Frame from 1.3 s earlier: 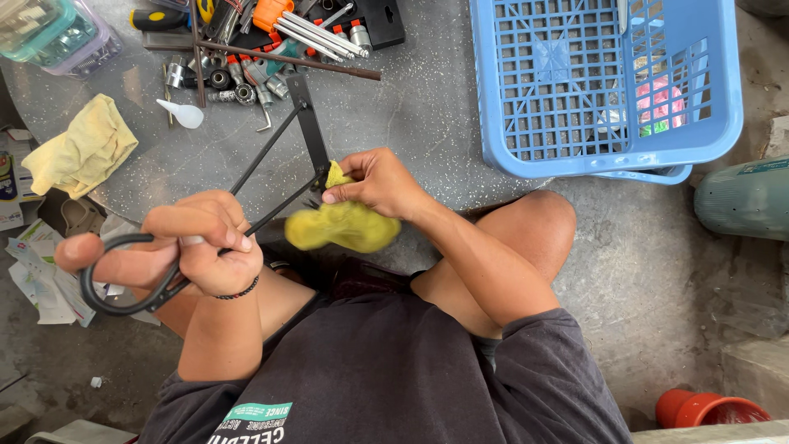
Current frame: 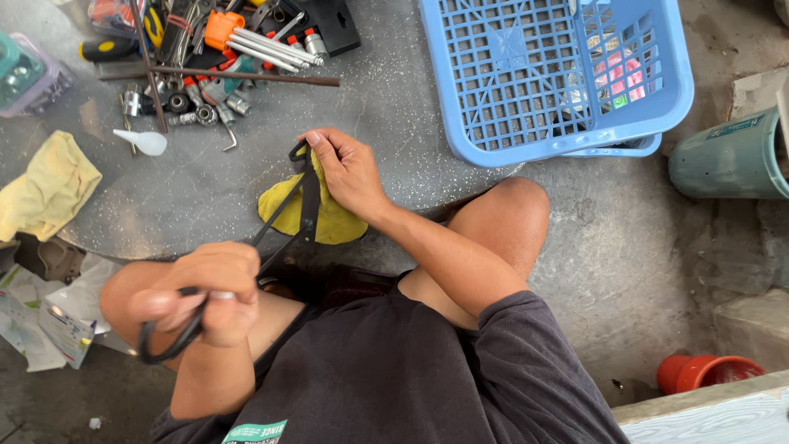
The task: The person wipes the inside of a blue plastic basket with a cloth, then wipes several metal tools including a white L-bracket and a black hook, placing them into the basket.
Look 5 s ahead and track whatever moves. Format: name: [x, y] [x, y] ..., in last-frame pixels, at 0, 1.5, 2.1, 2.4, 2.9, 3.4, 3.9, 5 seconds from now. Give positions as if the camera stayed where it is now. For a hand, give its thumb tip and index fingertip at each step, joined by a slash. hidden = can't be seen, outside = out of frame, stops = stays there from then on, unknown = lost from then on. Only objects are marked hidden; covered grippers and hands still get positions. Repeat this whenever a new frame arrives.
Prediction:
black metal hook bracket: [261, 253] [336, 154] [620, 29] [535, 9] [479, 33] [481, 4] [471, 8] [478, 14]
left hand: [227, 288]/[158, 291] [313, 234]/[261, 205] [412, 153]/[400, 116] [391, 145]/[384, 125] [388, 136]/[386, 123] stops
right hand: [314, 136]/[301, 140] [393, 144]/[316, 111] outside [509, 13]/[529, 1] [460, 22]/[510, 6] [455, 17]/[485, 5] [474, 13]/outside outside

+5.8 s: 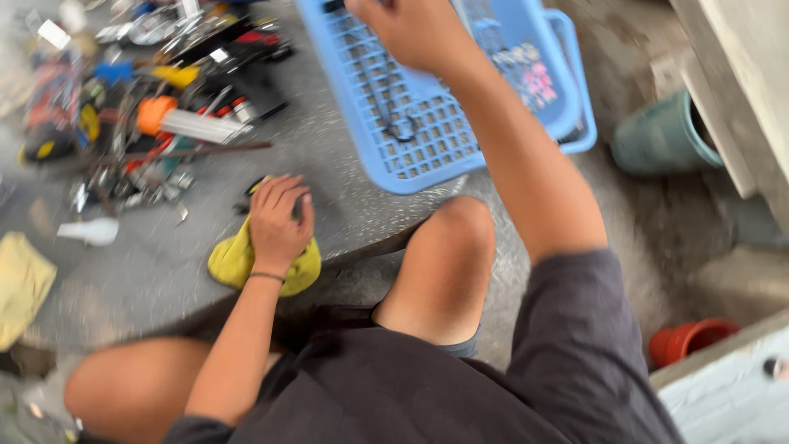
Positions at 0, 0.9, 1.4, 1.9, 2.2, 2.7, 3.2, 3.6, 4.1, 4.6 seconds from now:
bright yellow cloth: [261, 257] [261, 269] [259, 272] [260, 272] [270, 260] [294, 245] [306, 217] [271, 263] [280, 272] [282, 270]
rusty T-handle socket wrench: [185, 152] [185, 152] [184, 183] [50, 184] [6, 244] [285, 222] [327, 194] [298, 220] stops
left hand: [305, 197]/[306, 192] [102, 221]/[89, 210] [168, 204]/[156, 186] [54, 178]/[51, 170] [12, 262]/[22, 245] [269, 262]/[266, 250] [276, 286]/[266, 273] [241, 299]/[251, 284] [257, 299]/[267, 296] [255, 299]/[268, 288]
right hand: [358, 8]/[371, 5] [268, 261]/[266, 232] [263, 259]/[265, 229] [267, 265]/[273, 222] [276, 249]/[286, 232] [305, 228]/[302, 233] [318, 219]/[325, 191] [266, 272]/[256, 266] [270, 266]/[263, 260] [277, 273]/[266, 262]

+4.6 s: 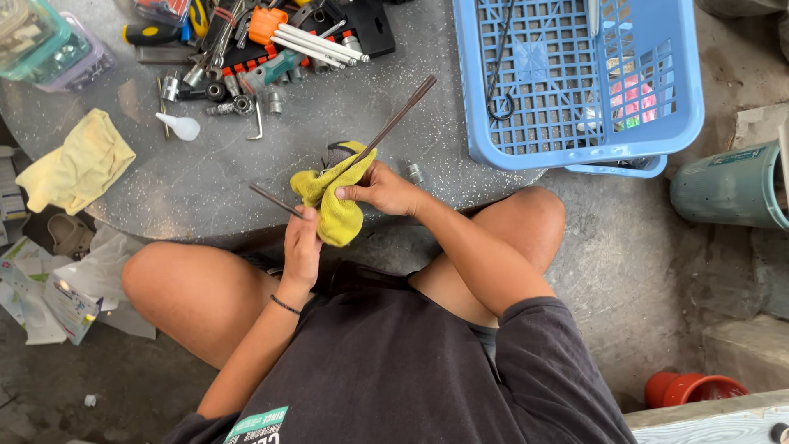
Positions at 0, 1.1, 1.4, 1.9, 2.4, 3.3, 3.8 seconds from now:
bright yellow cloth: [333, 194] [235, 202] [268, 193] [336, 188] [337, 194] [334, 172] [375, 145]
rusty T-handle socket wrench: [366, 150] [274, 136] [305, 131] [396, 148] [364, 136] [344, 165] [363, 176]
small chrome socket: [415, 173] [393, 111] [396, 111] [396, 111] [396, 111] [396, 111] hidden
left hand: [309, 211]/[321, 205] [197, 208]/[210, 195] [232, 197]/[248, 180] [309, 192]/[322, 192] [329, 223]/[327, 234] [285, 244]/[304, 244] [305, 248]/[319, 252]
right hand: [339, 193]/[328, 179] [388, 119]/[399, 102] [355, 158]/[360, 136] [342, 197]/[333, 184] [348, 189]/[329, 182] [344, 174]/[332, 166] [389, 133]/[378, 126]

